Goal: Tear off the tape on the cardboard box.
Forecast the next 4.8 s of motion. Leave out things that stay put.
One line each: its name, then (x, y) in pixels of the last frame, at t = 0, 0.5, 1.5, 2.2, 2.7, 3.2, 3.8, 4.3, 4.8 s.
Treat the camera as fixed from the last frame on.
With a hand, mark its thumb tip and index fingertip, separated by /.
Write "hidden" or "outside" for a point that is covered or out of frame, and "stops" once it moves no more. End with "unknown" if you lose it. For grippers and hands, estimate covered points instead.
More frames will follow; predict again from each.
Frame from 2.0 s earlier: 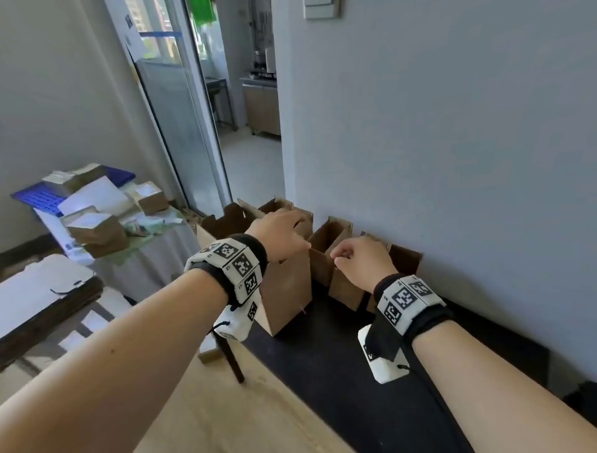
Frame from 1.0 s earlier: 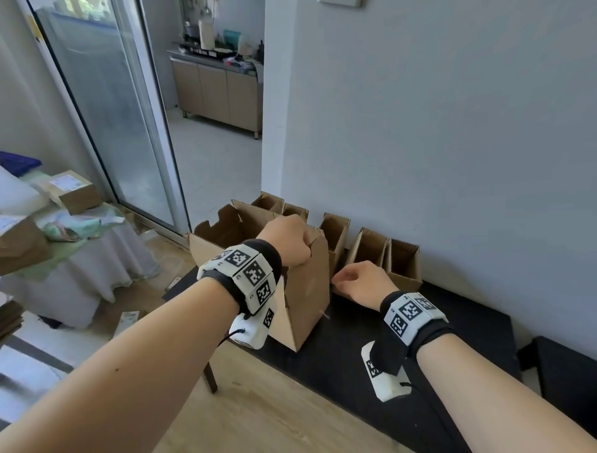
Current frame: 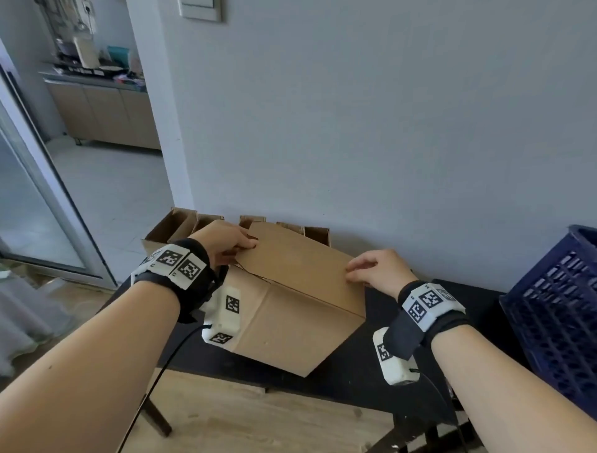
large brown cardboard box: (291, 294) (275, 302) stops
left hand: (257, 245)/(257, 239) (301, 259)/(307, 237) (309, 262)/(299, 246) (304, 258)/(297, 243) stops
right hand: (344, 277)/(343, 269) (319, 267)/(315, 265) (320, 265)/(319, 265) (316, 271)/(312, 255) (311, 260)/(312, 262) (316, 253)/(318, 263) (308, 276)/(313, 261) (322, 264)/(319, 267) (303, 276)/(320, 272)

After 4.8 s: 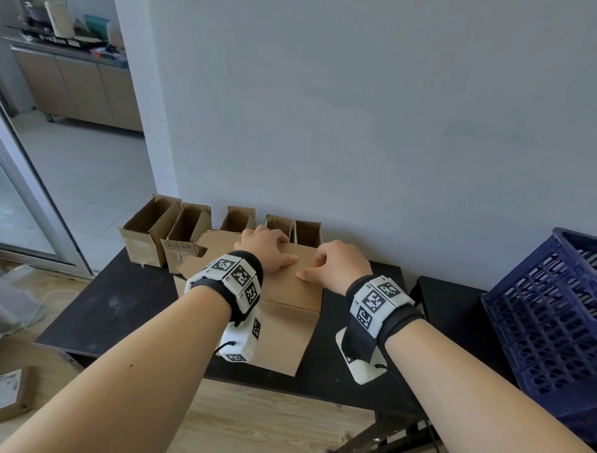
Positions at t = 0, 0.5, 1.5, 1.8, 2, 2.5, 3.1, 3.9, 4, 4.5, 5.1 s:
large brown cardboard box: (266, 303) (269, 303) (270, 304) (271, 305) (271, 305) (273, 304) (274, 303) (319, 296) (324, 292) (324, 293) (311, 296)
strip of clear packing tape: (316, 270) (317, 273) (314, 276) (323, 275) (325, 276) (342, 269) (337, 274) (356, 236) (354, 228) (342, 235) (317, 242)
left hand: (297, 255)/(287, 237) (298, 256)/(288, 237) (298, 256)/(286, 237) (298, 257)/(288, 239) (299, 257)/(288, 240) (299, 255)/(287, 239) (301, 256)/(289, 238) (332, 229)/(312, 226) (341, 222)/(318, 224) (352, 260)/(350, 226) (318, 263)/(321, 235)
right hand: (296, 272)/(313, 268) (316, 270)/(318, 278) (308, 272)/(316, 276) (320, 277)/(327, 276) (327, 277)/(330, 273) (350, 267)/(344, 269) (333, 260)/(342, 261) (359, 219)/(358, 225) (358, 214)/(358, 221) (342, 225)/(354, 232) (322, 231)/(331, 240)

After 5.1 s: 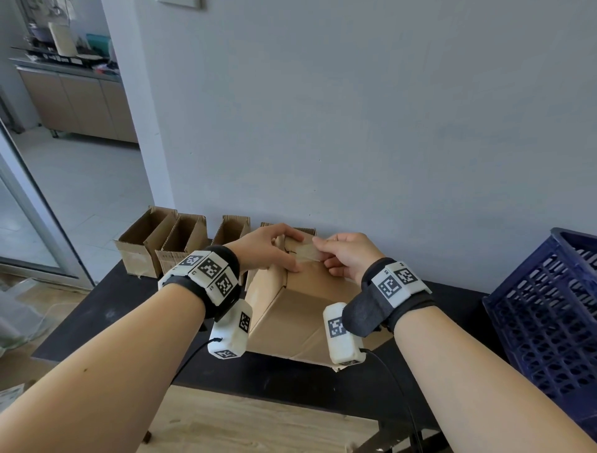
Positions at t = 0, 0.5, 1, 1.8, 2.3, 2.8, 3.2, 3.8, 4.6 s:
large brown cardboard box: (300, 305) (307, 310) (300, 312) (314, 308) (307, 309) (306, 309) (310, 307) (319, 310) (311, 309)
strip of clear packing tape: (306, 250) (299, 263) (279, 266) (319, 266) (302, 271) (292, 273) (306, 270) (342, 274) (319, 273)
left hand: (306, 272)/(309, 243) (285, 286)/(289, 254) (283, 290)/(286, 254) (282, 289)/(286, 254) (284, 286)/(289, 261) (283, 286)/(288, 255) (305, 289)/(307, 255) (307, 296)/(310, 258) (320, 294)/(314, 257)
right hand: (311, 239)/(320, 248) (311, 246)/(308, 260) (271, 260)/(277, 262) (331, 252)/(339, 246) (311, 263)/(303, 260) (289, 272)/(294, 268) (306, 273)/(305, 264) (348, 256)/(350, 260) (323, 269)/(318, 275)

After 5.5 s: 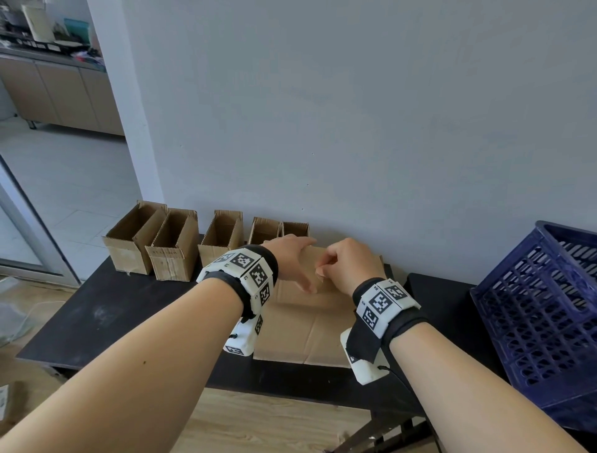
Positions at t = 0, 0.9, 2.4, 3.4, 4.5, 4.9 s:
large brown cardboard box: (311, 305) (328, 305) (330, 314) (328, 312) (339, 322) (337, 314)
strip of clear packing tape: (322, 275) (378, 267) (357, 276) (394, 269) (391, 283) (402, 282)
left hand: (316, 293)/(313, 242) (338, 295)/(325, 251) (360, 309)/(357, 260) (357, 308)/(354, 255) (394, 309)/(381, 274) (388, 307)/(382, 257)
right hand: (321, 271)/(317, 273) (400, 251)/(400, 244) (355, 272)/(357, 275) (402, 251)/(404, 252) (399, 284)/(394, 276) (415, 285)/(412, 278)

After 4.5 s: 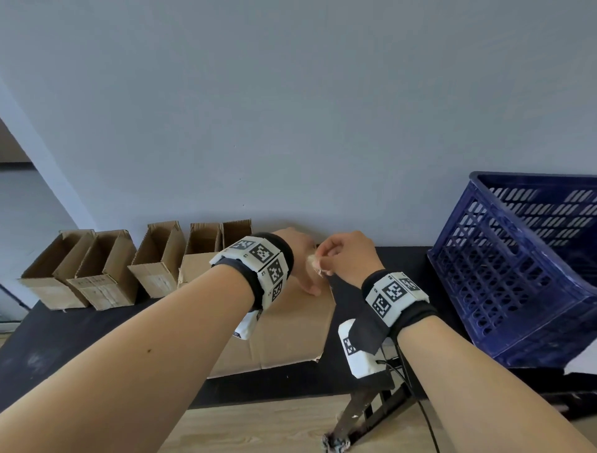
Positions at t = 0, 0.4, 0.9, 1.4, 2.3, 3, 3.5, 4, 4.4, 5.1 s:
large brown cardboard box: (272, 318) (272, 310) (273, 312) (273, 310) (265, 293) stops
strip of clear packing tape: (317, 267) (334, 263) (339, 276) (355, 254) (219, 192) (74, 295) (78, 341) (89, 330) (87, 340) (123, 345)
left hand: (321, 294)/(311, 259) (317, 293)/(313, 241) (318, 289)/(314, 237) (321, 287)/(315, 237) (240, 197)/(227, 189) (74, 295)/(87, 281) (74, 342)/(85, 335) (93, 340)/(94, 328) (84, 336)/(82, 336) (120, 345)/(124, 343)
right hand: (326, 266)/(318, 260) (348, 263)/(342, 257) (348, 273)/(348, 270) (369, 242)/(369, 236) (226, 190)/(237, 187) (85, 253)/(76, 259) (103, 301)/(93, 309) (106, 294)/(99, 299) (95, 277)/(89, 283) (127, 248)/(109, 254)

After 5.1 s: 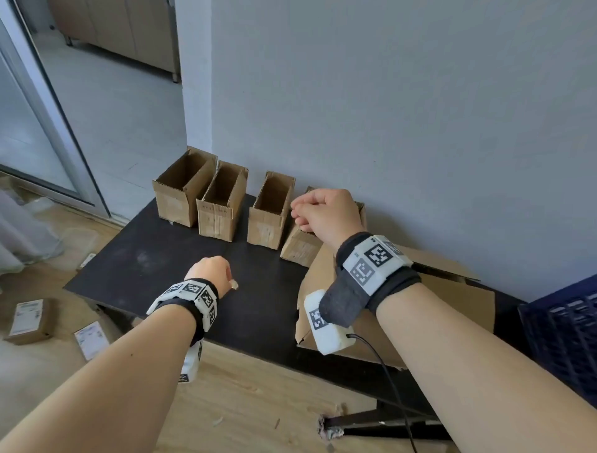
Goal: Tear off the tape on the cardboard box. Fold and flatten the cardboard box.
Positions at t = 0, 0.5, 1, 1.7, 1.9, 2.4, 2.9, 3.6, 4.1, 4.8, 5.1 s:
large brown cardboard box: (406, 304) (406, 304) (384, 303) (404, 287) (412, 294) (419, 296) (435, 304) (479, 310) (519, 318) (484, 304) (477, 302)
left hand: (228, 282)/(230, 281) (232, 266)/(237, 262) (385, 254)/(366, 216) (396, 237)/(380, 228) (408, 237)/(391, 244) (426, 231)/(395, 231) (451, 237)/(414, 235) (479, 267)/(452, 247) (503, 316)/(468, 225) (441, 300)/(443, 270) (423, 303)/(435, 265)
right hand: (298, 204)/(289, 205) (296, 201)/(287, 202) (388, 237)/(387, 224) (476, 247)/(490, 249) (466, 267)/(534, 229) (478, 294)/(568, 245) (503, 336)/(594, 303) outside outside outside outside/(595, 297)

